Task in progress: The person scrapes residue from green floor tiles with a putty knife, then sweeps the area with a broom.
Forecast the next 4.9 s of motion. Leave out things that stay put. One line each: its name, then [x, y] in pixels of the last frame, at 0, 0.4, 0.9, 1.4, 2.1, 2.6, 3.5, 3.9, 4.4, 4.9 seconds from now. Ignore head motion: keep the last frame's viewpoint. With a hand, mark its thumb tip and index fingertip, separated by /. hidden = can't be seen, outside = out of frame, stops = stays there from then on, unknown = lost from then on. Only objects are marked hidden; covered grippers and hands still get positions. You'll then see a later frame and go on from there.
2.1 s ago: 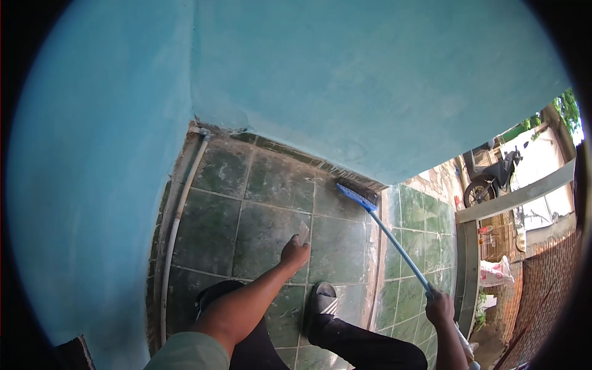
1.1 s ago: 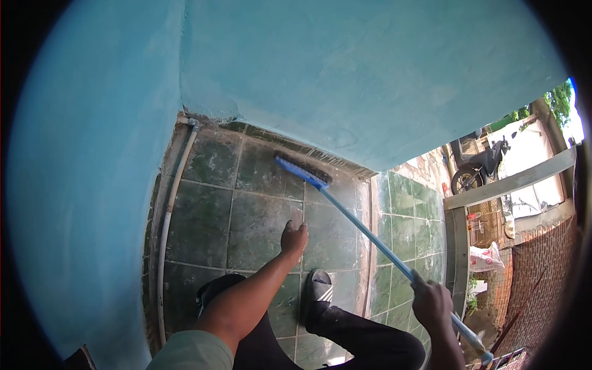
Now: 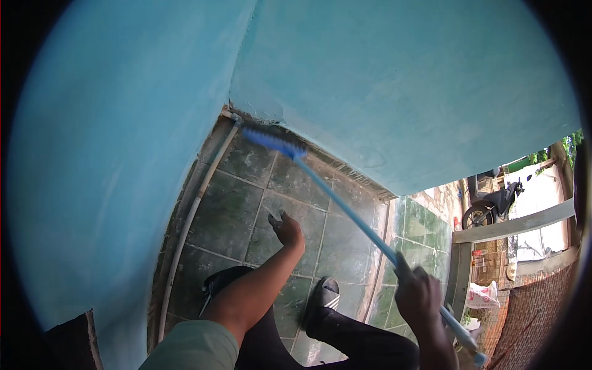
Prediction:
blue broom with black bristles: [352, 216] [338, 257] [357, 263] [397, 236] [406, 291] [348, 364] outside outside outside hidden
metal putty knife: [278, 218] [258, 212] [256, 208] [258, 234] hidden hidden hidden hidden hidden hidden
left hand: [283, 214]/[270, 216] [265, 208]/[256, 210] [267, 213]/[260, 211] [271, 243]/[256, 240] unknown
right hand: [401, 272]/[402, 256] [401, 311]/[400, 295] [407, 313]/[405, 299] [425, 272]/[421, 261] outside/[408, 361] outside unknown

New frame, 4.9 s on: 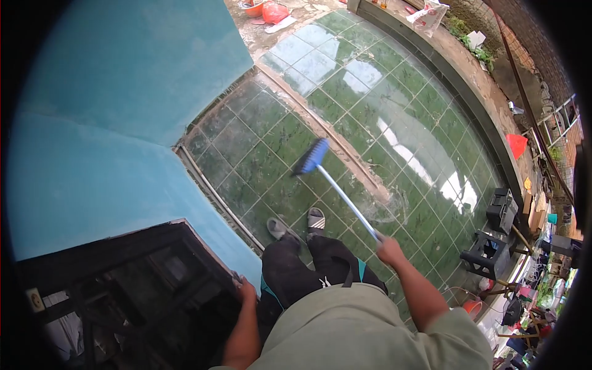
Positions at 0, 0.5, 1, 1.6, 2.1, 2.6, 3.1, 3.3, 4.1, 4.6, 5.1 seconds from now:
blue broom with black bristles: [348, 201] [390, 246] [393, 246] [424, 264] [449, 264] [452, 258] [453, 259] [437, 290] [473, 249] [431, 285] [490, 204]
metal putty knife: [237, 279] [255, 303] [323, 347] [359, 345] [409, 347] [412, 351] [423, 352] [425, 346] [426, 341] [421, 351] [417, 343]
left hand: [242, 276]/[234, 276] [260, 299]/[250, 301] [330, 345]/[320, 344] [363, 344]/[354, 345] [412, 344]/[403, 348] [416, 348]/[407, 353] [426, 348]/[420, 352] [428, 343]/[421, 347] [429, 339]/[424, 343] [424, 348]/[414, 352] [421, 338]/[415, 341]
right hand: [380, 245]/[376, 232] [407, 279]/[407, 271] [415, 270]/[411, 261] [445, 280]/[440, 275] [469, 272]/[464, 267] [473, 267]/[469, 263] [473, 267]/[469, 262] [465, 288]/[458, 284] [503, 251]/[499, 246] [460, 268]/[455, 267] [510, 216]/[507, 212]

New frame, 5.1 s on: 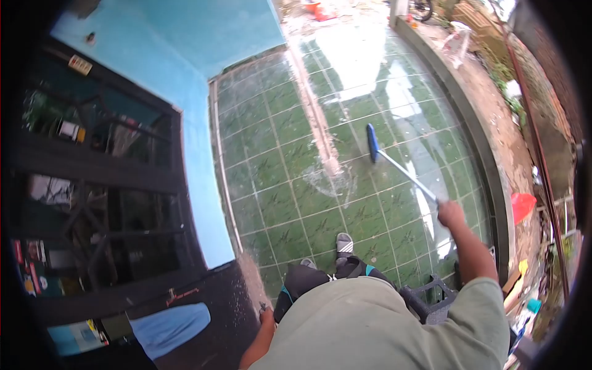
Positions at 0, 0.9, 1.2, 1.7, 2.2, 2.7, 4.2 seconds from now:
blue broom with black bristles: [409, 176] [392, 250] [376, 121] [419, 164] [418, 116] [419, 67] [455, 128]
metal putty knife: [264, 309] [286, 140] [254, 143] [254, 138] [323, 62] [296, 80] [350, 131]
left hand: [268, 305]/[264, 308] [290, 142]/[286, 137] [259, 143]/[254, 143] [260, 136]/[254, 139] [328, 63]/[321, 63] [301, 80]/[294, 82] [354, 130]/[352, 131]
right hand: [443, 209]/[440, 205] [365, 258]/[365, 260] [358, 141]/[358, 144] [393, 189]/[397, 190] [398, 112]/[396, 113] [410, 81]/[414, 84] [468, 162]/[470, 166]

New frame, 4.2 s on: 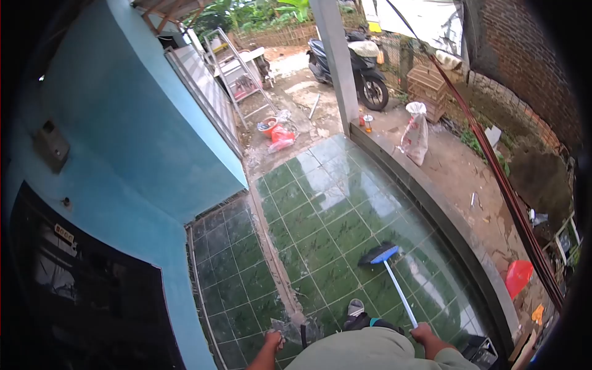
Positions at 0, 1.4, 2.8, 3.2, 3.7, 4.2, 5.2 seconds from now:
blue broom with black bristles: [401, 293] [406, 252] [400, 245] [400, 246] [400, 245] [400, 247] [421, 236]
metal putty knife: [277, 331] [395, 300] [379, 275] [379, 275] [379, 274] [379, 275] [430, 266]
left hand: [280, 330]/[280, 330] [395, 299]/[396, 299] [377, 272]/[379, 273] [377, 271]/[379, 272] [377, 271]/[380, 272] [378, 272]/[380, 273] [427, 263]/[431, 265]
right hand: [411, 331]/[416, 331] [417, 290]/[419, 290] [405, 289]/[406, 287] [406, 289]/[406, 286] [407, 288]/[407, 286] [407, 288]/[409, 286] [438, 260]/[439, 258]

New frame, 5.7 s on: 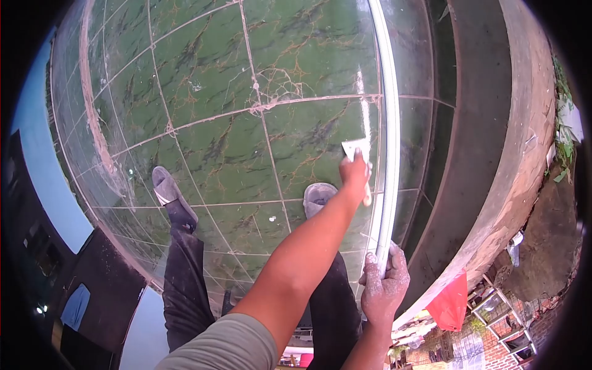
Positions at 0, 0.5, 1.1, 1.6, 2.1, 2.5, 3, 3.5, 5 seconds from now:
blue broom with black bristles: [391, 97] [386, 104] [394, 114] [389, 113] [364, 111] [337, 133] [313, 202] [347, 206] [314, 195]
metal putty knife: [358, 160] [366, 161] [360, 212] [358, 155] [277, 236] [284, 230] [275, 218] [279, 218] [269, 239]
left hand: [359, 148]/[362, 159] [364, 155]/[371, 163] [360, 200]/[362, 207] [362, 151]/[366, 156] [276, 230]/[283, 234] [281, 225]/[286, 229] [271, 215]/[280, 220] [275, 214]/[281, 220] [268, 234]/[272, 236]
right hand: [371, 259]/[381, 245] [360, 261]/[372, 248] [365, 261]/[373, 248] [355, 260]/[362, 253] [327, 247]/[336, 234] [311, 270]/[319, 257] [297, 293]/[305, 282] [322, 299]/[327, 292] [299, 289]/[304, 281]

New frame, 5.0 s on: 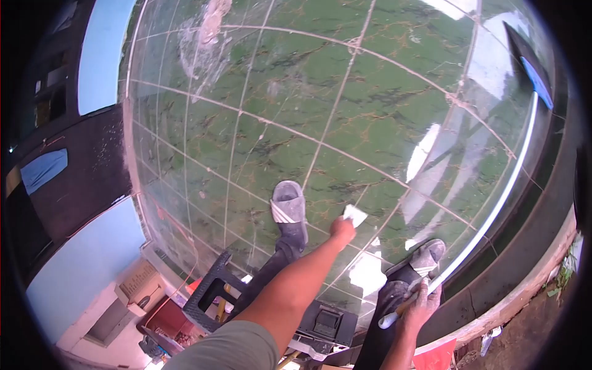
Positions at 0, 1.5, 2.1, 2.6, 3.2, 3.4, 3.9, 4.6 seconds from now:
blue broom with black bristles: [509, 190] [397, 312] [399, 335] [521, 237] outside hidden hidden [481, 3]
metal putty knife: [351, 220] [194, 240] [111, 267] [107, 276] [84, 268] [61, 246] [44, 103] [351, 29]
left hand: [356, 214]/[354, 219] [199, 244]/[196, 229] [112, 271]/[114, 264] [106, 284]/[110, 275] [84, 272]/[88, 267] [61, 249]/[65, 244] [38, 99]/[50, 108] [355, 20]/[358, 27]
right hand: [427, 281]/[431, 274] outside outside outside outside outside unknown

